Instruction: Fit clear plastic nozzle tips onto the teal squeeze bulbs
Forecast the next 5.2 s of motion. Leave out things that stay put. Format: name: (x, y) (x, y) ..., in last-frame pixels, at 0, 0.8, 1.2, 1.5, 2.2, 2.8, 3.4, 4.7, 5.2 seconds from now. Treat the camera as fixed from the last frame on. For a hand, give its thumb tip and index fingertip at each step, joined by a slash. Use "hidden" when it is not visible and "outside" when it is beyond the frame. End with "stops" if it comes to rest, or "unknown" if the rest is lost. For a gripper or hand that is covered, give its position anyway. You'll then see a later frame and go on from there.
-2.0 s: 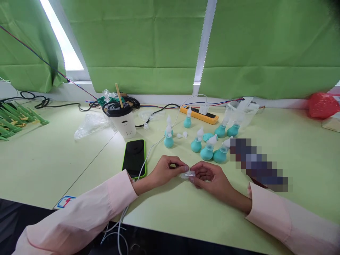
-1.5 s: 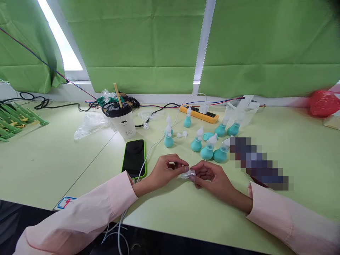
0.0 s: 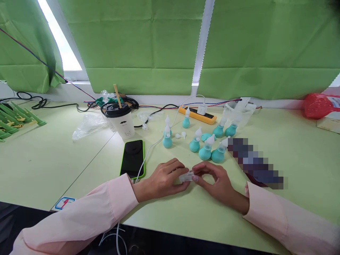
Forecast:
clear plastic connector collar: (186, 177) (182, 172) (181, 167) (183, 170) (187, 183) (174, 175) (175, 177) (197, 172) (202, 182)
teal squeeze bulb: (207, 137) (207, 137) (221, 128) (260, 125) (205, 183) (192, 178) (191, 177) (190, 184) (193, 190)
left hand: (187, 182)/(190, 174) (187, 178)/(187, 169) (187, 173)/(188, 166) (191, 178)/(186, 172) (188, 184)/(180, 187) (169, 172)/(176, 166) (173, 168)/(169, 180) (181, 144)/(189, 140) (184, 143)/(189, 138)
right hand: (193, 177)/(193, 172) (212, 141)/(205, 132) (222, 136)/(220, 123) (251, 138)/(262, 115) (200, 191)/(196, 177) (183, 183)/(185, 171) (181, 174)/(184, 176) (187, 183)/(187, 182) (194, 192)/(190, 187)

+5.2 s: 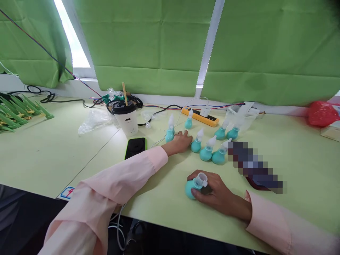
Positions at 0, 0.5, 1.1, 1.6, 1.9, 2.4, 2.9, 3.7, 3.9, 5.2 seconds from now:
clear plastic connector collar: (202, 180) (201, 178) (201, 176) (200, 170) (198, 172) (196, 172) (194, 173) (195, 168) (196, 170) (196, 176)
teal squeeze bulb: (192, 188) (192, 188) (193, 187) (208, 181) (207, 181) (205, 183) (206, 186) (207, 184) (207, 184) (208, 181)
clear pointed nozzle tip: hidden hidden (165, 126) (188, 161) (191, 165) (190, 166) (189, 169) (189, 165) (190, 166) (191, 173)
teal bulb with nozzle: (171, 130) (175, 128) stops
left hand: (186, 142)/(190, 138) (180, 136)/(184, 138) (170, 128)/(171, 126) (188, 159)/(190, 160) (192, 167)/(194, 164) (193, 168)/(193, 165) (187, 170)/(189, 167) (189, 164)/(191, 162) (189, 167)/(190, 165) (191, 174)/(190, 173)
right hand: (193, 189)/(190, 185) (192, 189)/(190, 185) (194, 186)/(192, 183) (198, 178)/(200, 183) (194, 177)/(199, 185) (192, 176)/(199, 187) (192, 177)/(200, 189) (193, 171)/(200, 184) (192, 173)/(200, 186) (194, 180)/(201, 183)

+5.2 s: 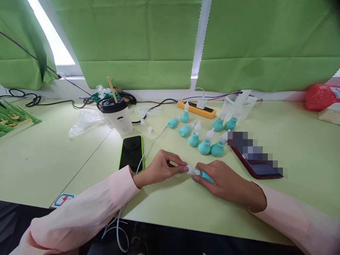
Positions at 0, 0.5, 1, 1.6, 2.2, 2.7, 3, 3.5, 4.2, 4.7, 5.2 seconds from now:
clear plastic connector collar: (195, 171) (194, 174) (190, 164) (193, 170) (191, 169) (195, 168) (198, 170) (203, 188) (198, 177) (195, 165) hidden
teal squeeze bulb: (207, 176) (206, 179) (198, 173) (189, 176) (189, 174) (189, 172) (189, 172) (182, 182) (182, 179) (184, 166) (189, 150)
clear pointed nozzle tip: (190, 169) (189, 172) (185, 156) (195, 165) (191, 163) (200, 164) (209, 170) (215, 189) (205, 176) (204, 164) (195, 144)
left hand: (189, 171)/(189, 170) (188, 172)/(190, 172) (187, 160)/(190, 158) (195, 171)/(201, 163) (191, 168)/(197, 158) (194, 173)/(197, 166) (195, 184)/(201, 170) (196, 192)/(191, 188) (194, 187)/(188, 178) (191, 171)/(190, 162) (193, 154)/(192, 151)
right hand: (194, 177)/(201, 179) (192, 179)/(199, 183) (193, 176)/(187, 166) (193, 175)/(189, 169) (190, 180)/(188, 167) (198, 173)/(195, 157) (203, 176)/(199, 165) (210, 193)/(216, 194) (201, 168)/(211, 181) (200, 158)/(209, 169) (193, 155)/(193, 150)

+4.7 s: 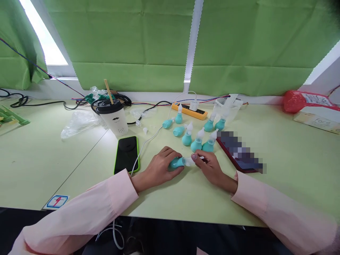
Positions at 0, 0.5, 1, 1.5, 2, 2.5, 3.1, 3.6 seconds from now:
teal squeeze bulb: (177, 163) (182, 149) (178, 150) (174, 146) (174, 140) (175, 140) (176, 139) (172, 136)
clear pointed nozzle tip: (195, 161) (187, 143) (178, 136) (172, 134) (173, 129) (174, 128) (178, 126) (179, 132)
left hand: (184, 167)/(182, 160) (185, 152)/(184, 149) (182, 144)/(179, 142) (178, 145)/(171, 144) (175, 133)/(172, 137) (173, 133)/(171, 134) (177, 132)/(172, 134) (172, 130)/(170, 130)
right hand: (192, 155)/(199, 165) (186, 152)/(186, 148) (183, 151)/(181, 145) (173, 152)/(177, 138) (174, 144)/(177, 137) (173, 144)/(176, 140) (174, 145)/(179, 135) (174, 135)/(175, 138)

